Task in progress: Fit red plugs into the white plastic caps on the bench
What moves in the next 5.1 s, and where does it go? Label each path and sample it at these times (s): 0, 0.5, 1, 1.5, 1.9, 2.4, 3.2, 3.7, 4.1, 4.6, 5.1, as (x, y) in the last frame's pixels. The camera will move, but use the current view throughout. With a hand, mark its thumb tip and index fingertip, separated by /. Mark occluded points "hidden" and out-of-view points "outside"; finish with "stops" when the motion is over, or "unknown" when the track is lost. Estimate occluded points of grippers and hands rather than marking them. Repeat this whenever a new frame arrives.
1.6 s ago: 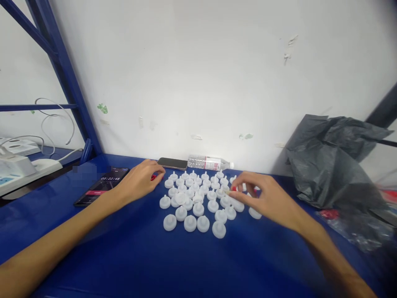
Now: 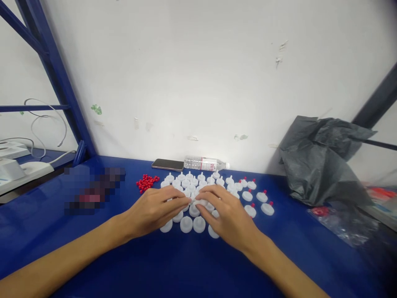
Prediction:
white plastic cap: (200, 204) (200, 206) (198, 206) (192, 214) (188, 217) (188, 216) (236, 208) stops
small red plug: hidden hidden (191, 213) (187, 224) (184, 230) (184, 230) (223, 212) (239, 204) stops
white plastic cap: (235, 195) (235, 195) (235, 195) (235, 195) (235, 195) (235, 195) (235, 195) (235, 195) (235, 197) (222, 183) (200, 201)
right hand: (198, 203)/(191, 202) (198, 203)/(190, 205) (196, 206)/(188, 209) (195, 214)/(182, 222) (194, 216)/(181, 226) (193, 222)/(179, 230) (233, 198)/(234, 207) (240, 189)/(234, 189) (241, 191)/(238, 196) (223, 184)/(218, 182) (201, 200)/(195, 201)

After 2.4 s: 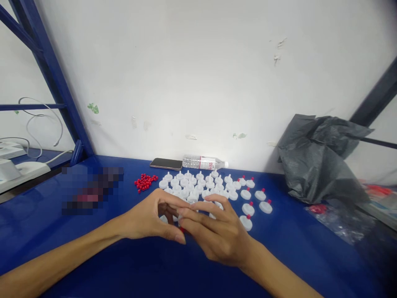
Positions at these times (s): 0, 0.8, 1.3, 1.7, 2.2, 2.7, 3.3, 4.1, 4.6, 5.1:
white plastic cap: (186, 215) (234, 207) stops
small red plug: (182, 229) (221, 210) (237, 203) stops
white plastic cap: (233, 195) (233, 195) (233, 195) (233, 196) (220, 181) (197, 200) (194, 205) (182, 220) stops
small red plug: hidden hidden hidden hidden hidden hidden (191, 212) (187, 229) stops
left hand: (180, 250)/(188, 225) (152, 208)/(150, 203) (155, 205)/(154, 203) (159, 208)/(155, 204) (162, 183)/(163, 186) (182, 204)/(190, 200) (189, 213)/(194, 212) (185, 239)/(195, 217) (184, 238)/(191, 217) unknown
right hand: (191, 221)/(177, 229) (232, 197)/(232, 206) (239, 188)/(233, 188) (239, 190)/(236, 195) (221, 183)/(216, 181) (199, 199)/(193, 200) (197, 204)/(189, 207) (191, 219)/(182, 222) (191, 219)/(184, 226) (192, 218)/(180, 230)

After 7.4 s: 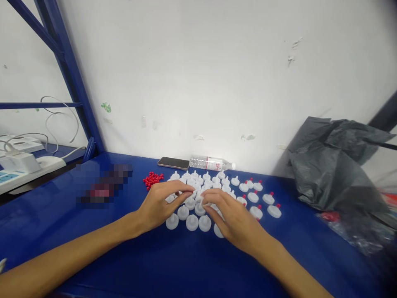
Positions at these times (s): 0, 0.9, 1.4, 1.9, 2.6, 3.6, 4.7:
white plastic cap: (206, 199) (202, 204) (201, 202) (199, 206) (237, 182) hidden (245, 187)
small red plug: (192, 194) (193, 199) (193, 199) (192, 205) (239, 177) hidden (239, 184)
white plastic cap: (235, 181) (235, 181) (235, 181) (235, 181) hidden hidden (201, 201)
small red plug: hidden hidden hidden hidden hidden (179, 177) (193, 196)
left hand: (191, 193)/(195, 192) (194, 201)/(201, 201) (192, 201)/(196, 202) unknown
right hand: (207, 205)/(200, 207) (210, 209)/(196, 212) (203, 208)/(189, 192) (203, 212)/(183, 206) (238, 177)/(237, 180) unknown

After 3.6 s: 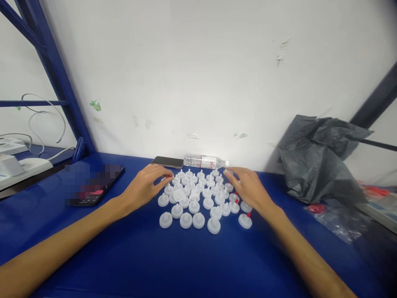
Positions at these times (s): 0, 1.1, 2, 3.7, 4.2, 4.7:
white plastic cap: hidden (194, 199) (193, 200) hidden hidden (228, 187)
small red plug: (172, 176) (187, 195) (186, 198) hidden hidden (230, 182)
white plastic cap: hidden (229, 188) (229, 188) (229, 188) (218, 185) (202, 200)
left hand: (170, 176)/(171, 179) (183, 195)/(189, 195) (183, 197)/(188, 205) (154, 176)/(163, 180) (168, 172)/(176, 170) (189, 201)/(197, 198)

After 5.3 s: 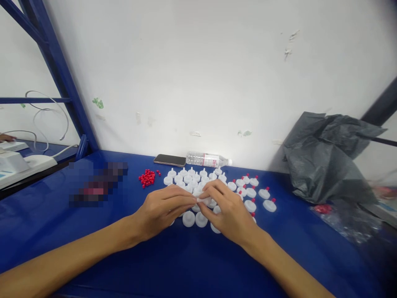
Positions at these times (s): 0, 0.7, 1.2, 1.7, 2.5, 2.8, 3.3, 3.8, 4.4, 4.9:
white plastic cap: (203, 199) (200, 198) (193, 202) (192, 205) (239, 186) (238, 187) hidden hidden (241, 191) (241, 191)
small red plug: hidden (192, 196) (188, 202) (211, 193) (235, 183) hidden hidden hidden hidden hidden
white plastic cap: hidden hidden hidden hidden (229, 191) (229, 191) (228, 192) (229, 201) (206, 196) (202, 203)
small red plug: hidden hidden hidden hidden hidden hidden hidden (169, 171) (190, 195) (195, 206)
right hand: (201, 199)/(197, 200) (196, 203)/(185, 193) (198, 208)/(180, 208) (195, 210)/(173, 209) (228, 182)/(230, 187) (229, 184)/(229, 189) (225, 185)/(226, 190) (229, 207)/(228, 208) (204, 196)/(196, 196) (196, 202)/(192, 205)

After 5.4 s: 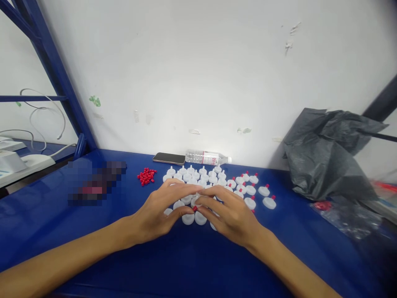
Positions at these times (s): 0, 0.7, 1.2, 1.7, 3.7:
white plastic cap: (197, 201) (196, 206) (193, 214) (192, 213) (231, 213)
small red plug: (195, 209) (193, 213) (190, 224) (190, 223) (234, 207)
left hand: (190, 208)/(200, 188) (193, 212)/(200, 200) (189, 228)/(211, 191) (187, 230)/(216, 193) (155, 171)/(156, 177)
right hand: (200, 205)/(189, 208) (200, 210)/(183, 216) (192, 216)/(180, 225) (190, 212)/(182, 222) (222, 178)/(217, 181)

